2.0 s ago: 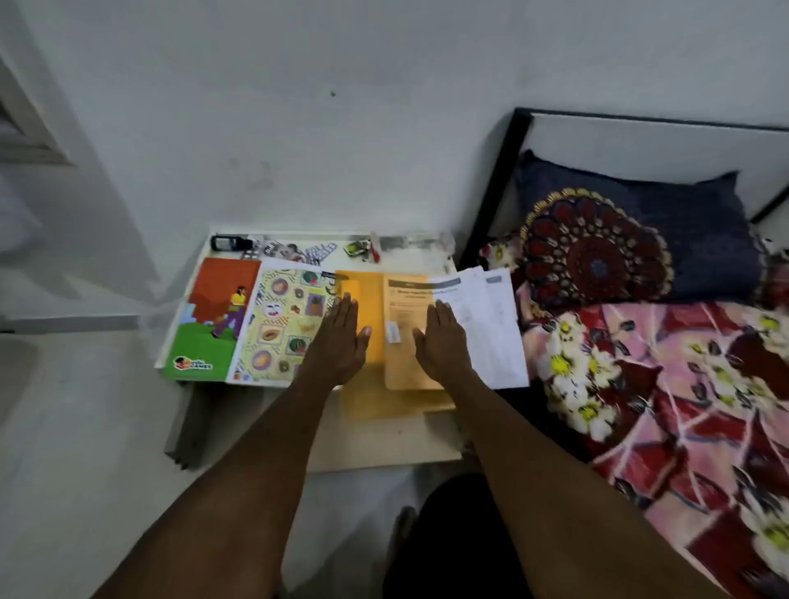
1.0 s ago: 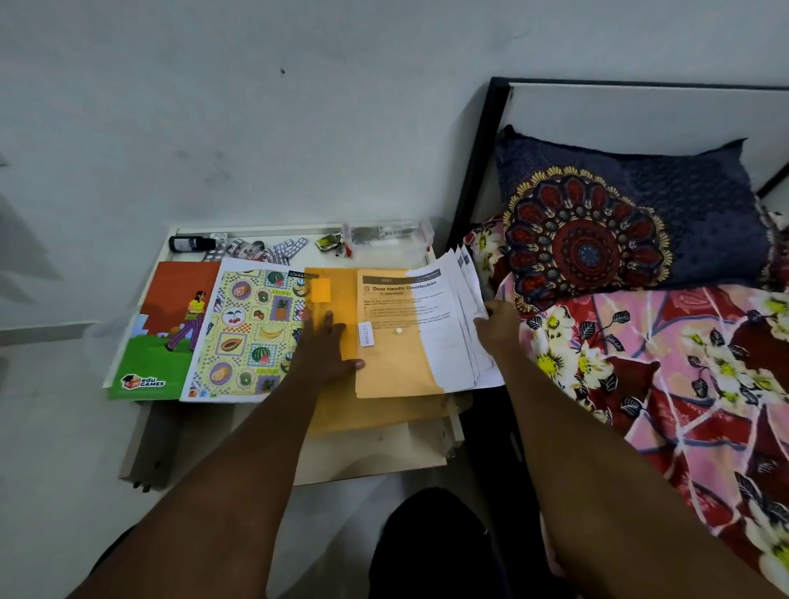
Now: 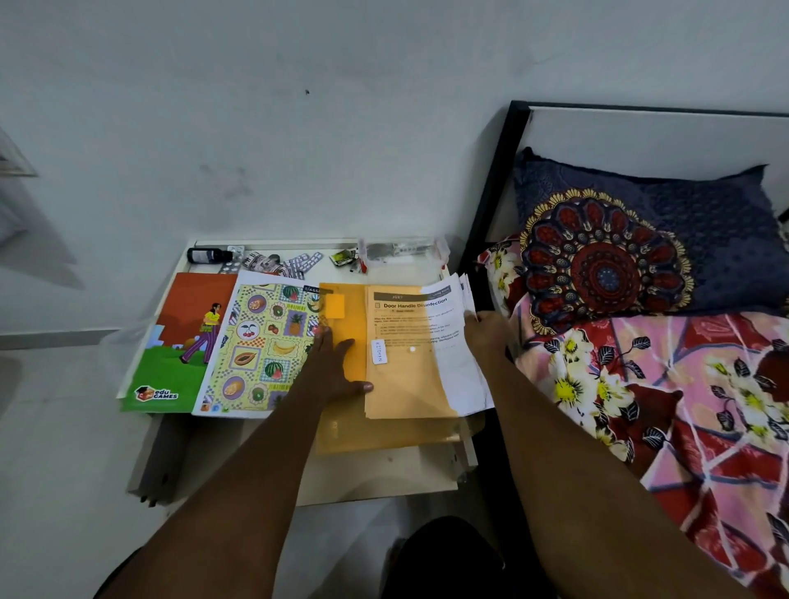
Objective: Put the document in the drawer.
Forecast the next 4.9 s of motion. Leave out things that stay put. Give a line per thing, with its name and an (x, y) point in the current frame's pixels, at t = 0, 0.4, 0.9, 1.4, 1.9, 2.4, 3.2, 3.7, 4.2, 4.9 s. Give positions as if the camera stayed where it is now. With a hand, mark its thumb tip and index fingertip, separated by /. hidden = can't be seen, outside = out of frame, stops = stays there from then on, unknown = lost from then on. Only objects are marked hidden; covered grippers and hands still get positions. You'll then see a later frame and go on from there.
stack of white printed papers: (427, 348) (424, 356) (389, 363) (386, 361) stops
left hand: (372, 385)/(348, 336) (370, 382)/(344, 333) (364, 374)/(332, 329) (351, 366)/(328, 328) (346, 375)/(327, 325) stops
right hand: (475, 319)/(472, 331) (471, 333)/(470, 335) (446, 347)/(450, 347) (438, 338)/(440, 327) (431, 317)/(441, 307) (429, 323)/(430, 320) (449, 360)/(455, 363) (460, 368)/(464, 364) (427, 350)/(431, 343) (417, 368)/(416, 366)

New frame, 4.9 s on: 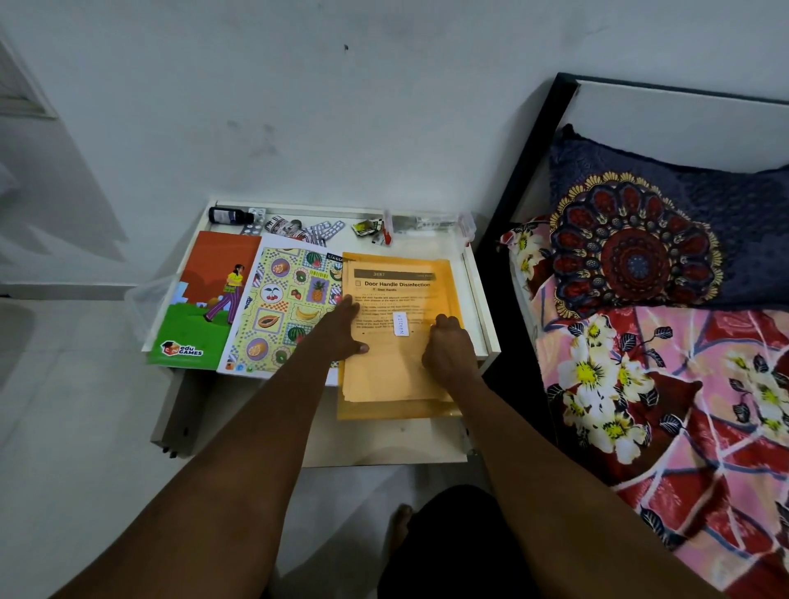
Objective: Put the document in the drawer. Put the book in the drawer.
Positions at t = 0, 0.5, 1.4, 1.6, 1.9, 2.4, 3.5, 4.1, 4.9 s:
stack of white printed papers: (397, 331) (399, 329) (402, 402) (403, 421) (405, 451) (398, 399) (392, 397) (379, 416) (379, 416)
translucent orange plastic folder: (399, 335) (401, 334) (432, 467) (432, 517) (409, 464) (398, 407) (393, 405) (386, 431) (386, 431)
left hand: (368, 346)/(351, 299) (362, 339)/(346, 303) (315, 451)/(314, 460) (317, 536)/(311, 531) (333, 469)/(336, 469) (360, 409)/(347, 386) (358, 461)/(350, 383) (352, 407)/(334, 417) (226, 333)/(222, 334)
right hand: (440, 342)/(438, 340) (457, 345)/(462, 340) (524, 449)/(522, 478) (522, 504)/(511, 529) (470, 468)/(476, 451) (436, 418)/(434, 407) (441, 458)/(429, 396) (394, 390)/(399, 395) (332, 347)/(328, 343)

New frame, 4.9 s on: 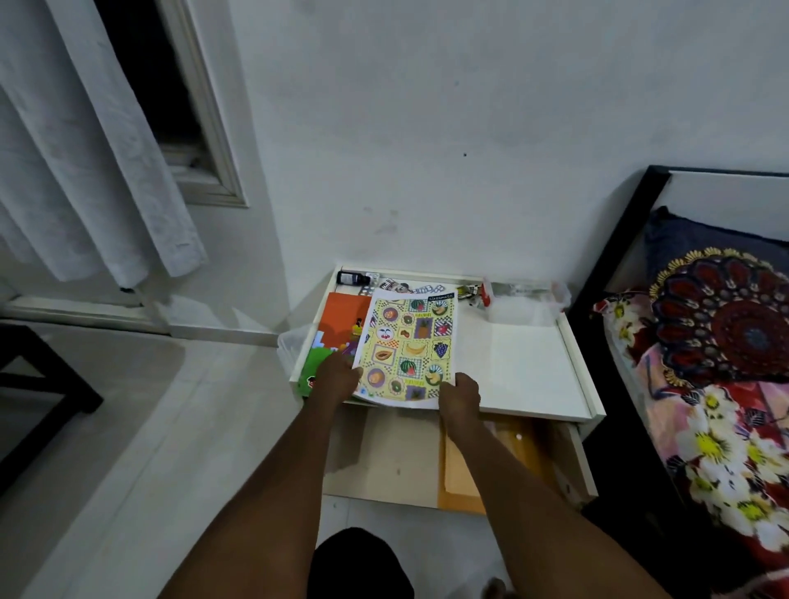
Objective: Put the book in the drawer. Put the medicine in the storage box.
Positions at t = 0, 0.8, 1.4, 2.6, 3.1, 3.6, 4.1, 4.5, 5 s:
fruit-patterned notebook: (407, 346) (364, 347) (431, 344) (492, 445) (485, 437) (488, 446) stops
orange and green notebook: (333, 336) (325, 320) (384, 300) hidden hidden hidden hidden hidden hidden
clear storage box with red handles: (525, 301) (525, 301) (525, 301) (525, 301) (525, 301) (525, 301) (525, 301) (517, 298) (509, 341)
left hand: (361, 371)/(356, 372) (320, 364)/(309, 368) (381, 373)/(378, 377) (461, 453)/(453, 446) (454, 453)/(442, 434) (459, 414)/(458, 419) (466, 291)/(467, 298) (492, 284)/(482, 298) (487, 349)/(485, 367)
right hand: (449, 391)/(443, 388) (389, 374)/(400, 377) (470, 392)/(473, 387) (533, 458)/(541, 453) (516, 451)/(532, 439) (507, 412)/(500, 408) (544, 288)/(563, 286) (555, 297)/(561, 301) (554, 338)/(553, 343)

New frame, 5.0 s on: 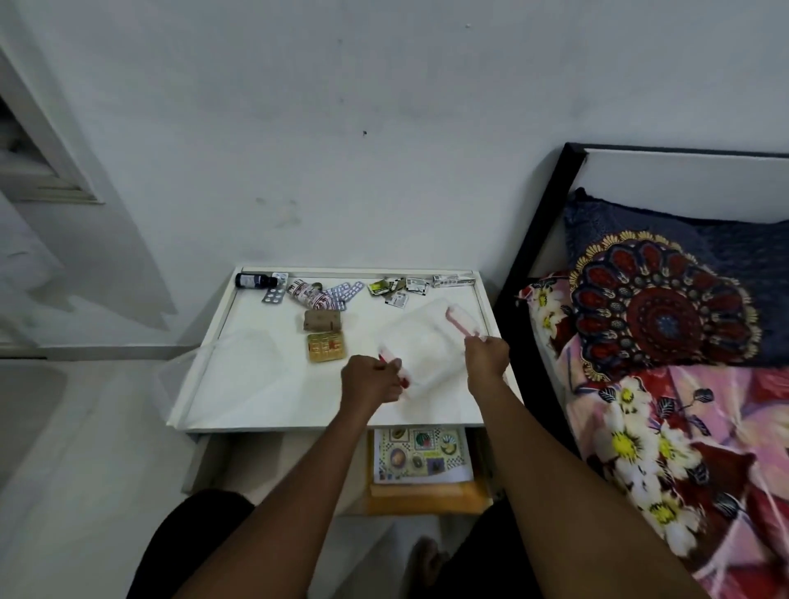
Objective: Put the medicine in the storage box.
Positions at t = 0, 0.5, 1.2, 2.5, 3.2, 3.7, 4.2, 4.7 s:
clear storage box with red handles: (427, 347) (455, 342) (476, 335) stops
silver pill blister strip: (354, 289) (354, 289) (354, 289) (364, 325) (338, 308) (315, 315) (323, 314) (337, 317)
silver pill blister strip: (340, 291) (340, 291) (340, 291) (340, 291) (340, 291) (336, 287) (347, 310) (343, 324)
left hand: (399, 362)/(398, 382) (412, 358)/(416, 364) (317, 324)/(322, 318) (320, 319)/(330, 321) (333, 299)/(334, 312) (304, 297)/(302, 318) (316, 299)/(321, 305) (333, 309)/(339, 311)
right hand: (471, 342)/(471, 346) (484, 355)/(485, 354) (353, 311)/(350, 291) (368, 328)/(376, 320) (336, 320)/(343, 321) (335, 302)/(334, 295) (346, 301)/(348, 295) (340, 300)/(340, 297)

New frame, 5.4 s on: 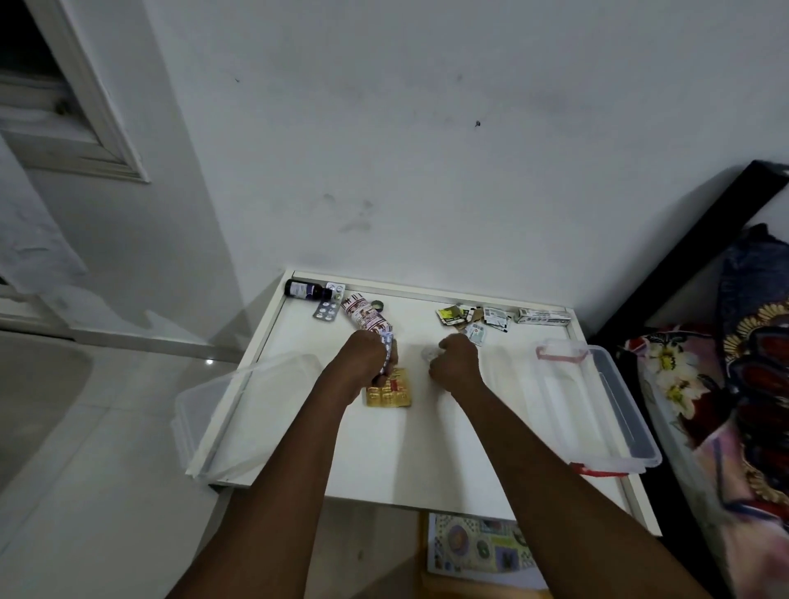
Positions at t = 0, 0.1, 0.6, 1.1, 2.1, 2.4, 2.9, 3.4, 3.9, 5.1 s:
silver pill blister strip: (386, 352) (393, 352) (433, 365) (425, 365) (443, 365) (436, 369) (373, 318) (384, 323) (387, 325) (420, 332)
silver pill blister strip: (386, 352) (393, 352) (432, 365) (424, 365) (442, 365) (435, 369) (372, 318) (383, 323) (385, 325) (418, 331)
yellow-green sachet: (450, 315) (450, 315) (450, 315) (450, 315) (450, 315) (450, 315) (450, 315) (415, 319) stops
small silver medicine packet: (475, 332) (475, 332) (475, 332) (475, 332) (475, 332) (475, 332) (475, 332) (432, 350) (441, 355) (494, 354)
left hand: (378, 354)/(395, 354) (383, 359)/(399, 355) (431, 356)/(439, 354) (425, 359)/(433, 361) (434, 375)/(431, 382) (426, 381)/(426, 388) (375, 340)/(379, 340) (379, 340)/(388, 344) (381, 341)/(392, 347) (414, 352)/(414, 355)
right hand: (436, 356)/(441, 354) (434, 371)/(433, 363) (438, 359)/(438, 361) (434, 356)/(438, 364) (454, 354)/(450, 356) (444, 361)/(442, 367) (445, 360)/(461, 336) (434, 356)/(440, 332) (438, 365)/(439, 347) (456, 371)/(458, 378)

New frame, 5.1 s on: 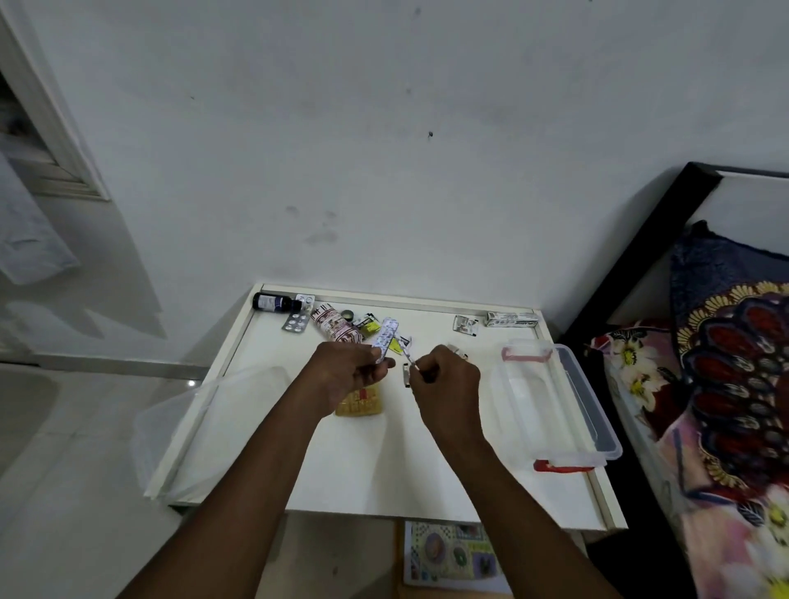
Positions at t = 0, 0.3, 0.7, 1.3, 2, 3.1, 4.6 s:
silver pill blister strip: (385, 337) (399, 343) (394, 334) (406, 337) (394, 363) (402, 365) (407, 352)
silver pill blister strip: (411, 361) (415, 338) (403, 337) (388, 343) (404, 358) hidden hidden
left hand: (380, 358)/(380, 361) (397, 360)/(393, 360) (391, 361)/(395, 359) (389, 362)/(403, 366) (400, 361)/(406, 374) (406, 375)/(405, 362) (392, 354)/(391, 348)
right hand: (420, 375)/(422, 381) (432, 372)/(428, 366) (424, 375)/(408, 368) (417, 381)/(400, 369) (412, 345)/(408, 366) (419, 355)/(416, 356) (419, 352)/(418, 351)

